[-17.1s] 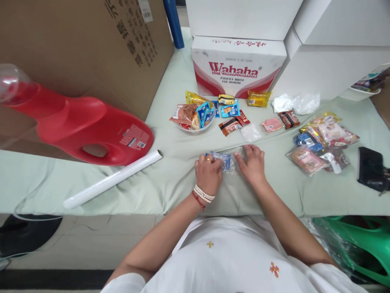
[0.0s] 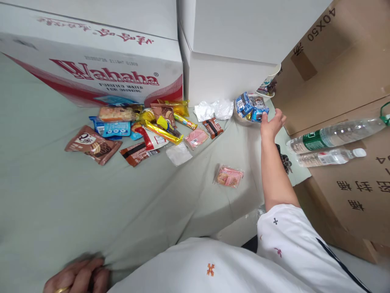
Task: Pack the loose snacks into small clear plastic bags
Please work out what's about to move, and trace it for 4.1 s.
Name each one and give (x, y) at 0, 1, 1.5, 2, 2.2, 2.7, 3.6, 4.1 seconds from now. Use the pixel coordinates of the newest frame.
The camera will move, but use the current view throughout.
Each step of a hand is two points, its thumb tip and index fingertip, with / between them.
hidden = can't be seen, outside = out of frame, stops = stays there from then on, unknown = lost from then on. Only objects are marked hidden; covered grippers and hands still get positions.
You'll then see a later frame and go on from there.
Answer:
pink snack bundle in clear wrap: (229, 176) (229, 176) (267, 132) (258, 95) (258, 97) (261, 100) stops
clear plastic sheet: hidden hidden hidden hidden hidden (217, 110) (184, 206) (175, 219)
right hand: (266, 113)/(274, 108) (246, 137)/(243, 128) (268, 132)/(271, 122) (259, 92)/(259, 91) (265, 87)/(266, 83) (210, 113)/(212, 112) (194, 201)/(199, 195) (176, 206)/(179, 201)

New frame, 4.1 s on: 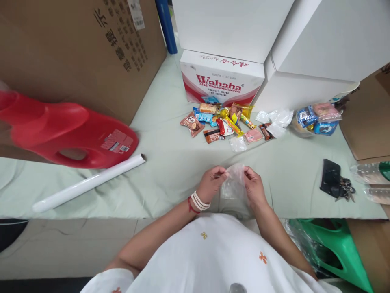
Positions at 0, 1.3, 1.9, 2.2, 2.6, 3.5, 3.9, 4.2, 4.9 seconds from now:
clear plastic sheet: (235, 182) (223, 182) (213, 181) (213, 177) (212, 177) (210, 187) (217, 182) stops
left hand: (232, 174)/(227, 178) (197, 181)/(202, 184) (191, 184)/(191, 186) (216, 185)/(212, 190) (216, 186)/(216, 193) (179, 174)/(179, 167) (196, 181)/(200, 168) (193, 180)/(198, 169) (193, 181)/(198, 168)
right hand: (237, 173)/(237, 173) (242, 190)/(237, 184) (229, 181)/(229, 185) (225, 185)/(226, 189) (223, 195)/(227, 189) (244, 176)/(245, 179) (253, 179)/(252, 180) (244, 138)/(244, 134) (235, 129)/(237, 126)

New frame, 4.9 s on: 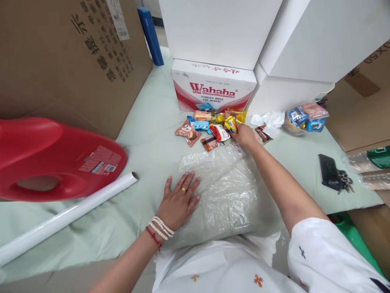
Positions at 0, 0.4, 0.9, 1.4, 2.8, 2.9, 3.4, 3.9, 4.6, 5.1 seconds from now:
clear plastic sheet: (223, 189) (223, 189) (223, 189) (223, 189) (223, 189) (215, 199) (209, 184) (208, 179) (211, 189) (212, 191)
pair of long yellow snack bars: (231, 124) (240, 118) (268, 118) (255, 159) (212, 191) (212, 191) (212, 191) (212, 191) (206, 193) (208, 193)
left hand: (197, 195)/(201, 179) (197, 195)/(202, 179) (200, 198)/(202, 181) (197, 202)/(196, 182) (177, 232)/(191, 212) (177, 245)/(192, 231) (178, 195)/(178, 199) (187, 201)/(191, 192) (177, 199)/(185, 196) (186, 203)/(187, 206)
right hand: (233, 134)/(235, 131) (242, 128)/(245, 123) (258, 131)/(264, 129) (247, 167)/(249, 165) (238, 218)/(231, 207) (246, 229)/(240, 219) (240, 180)/(240, 183) (209, 168)/(207, 155) (215, 202)/(203, 203) (215, 205)/(202, 205)

